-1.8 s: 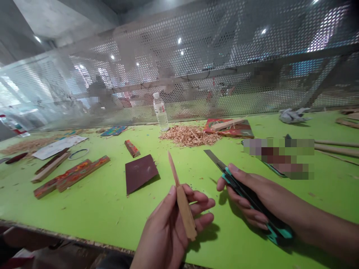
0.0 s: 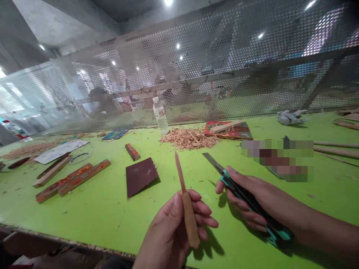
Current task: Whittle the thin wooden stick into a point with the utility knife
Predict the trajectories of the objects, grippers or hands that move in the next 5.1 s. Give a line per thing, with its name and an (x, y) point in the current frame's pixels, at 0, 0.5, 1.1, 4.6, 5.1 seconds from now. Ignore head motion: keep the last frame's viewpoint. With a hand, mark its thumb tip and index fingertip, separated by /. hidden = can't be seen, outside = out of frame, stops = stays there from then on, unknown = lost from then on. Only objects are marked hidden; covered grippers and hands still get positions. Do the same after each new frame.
tapered wooden stick: (186, 201) (188, 203) (192, 209) hidden hidden
black and teal utility knife: (246, 199) (246, 199) (246, 203) (241, 227) (241, 229)
left hand: (184, 194)/(199, 198) (182, 195)/(200, 202) (219, 218)/(214, 212) unknown
right hand: (220, 168)/(217, 192) (219, 169)/(217, 191) (222, 208)/(231, 217) (224, 229)/(210, 207) (223, 237)/(207, 210)

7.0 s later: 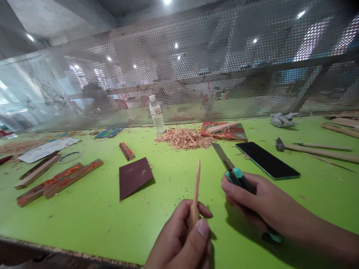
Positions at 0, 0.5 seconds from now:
black and teal utility knife: (246, 187) (234, 226)
left hand: (209, 215)/(209, 221) (232, 241)/(204, 236)
right hand: (214, 185)/(233, 199) (217, 241)/(222, 234)

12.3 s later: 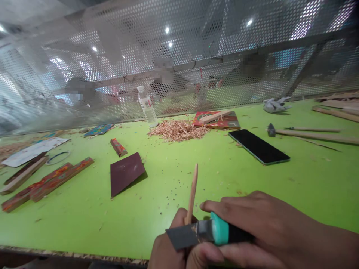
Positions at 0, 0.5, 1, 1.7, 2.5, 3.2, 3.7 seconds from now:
tapered wooden stick: hidden hidden (177, 198) (167, 210) (167, 197) (169, 197) (171, 201)
black and teal utility knife: (231, 232) (233, 228) (240, 182) (234, 185) (235, 188) stops
right hand: (212, 249)/(201, 222) (220, 240)/(204, 209) (216, 157)/(211, 178) (210, 164)/(209, 182) (213, 162)/(205, 185) stops

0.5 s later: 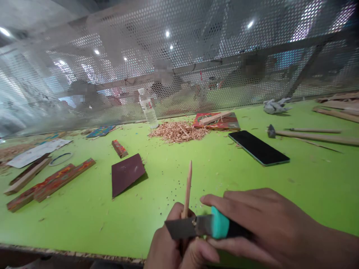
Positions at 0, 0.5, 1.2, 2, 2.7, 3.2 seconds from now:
tapered wooden stick: hidden (177, 198) (167, 210) (167, 198) (169, 197) (171, 201)
black and teal utility knife: (231, 227) (238, 183) (233, 186) (234, 188) stops
right hand: (218, 239)/(203, 209) (215, 158)/(210, 179) (209, 165)/(209, 182) (211, 163)/(205, 186) stops

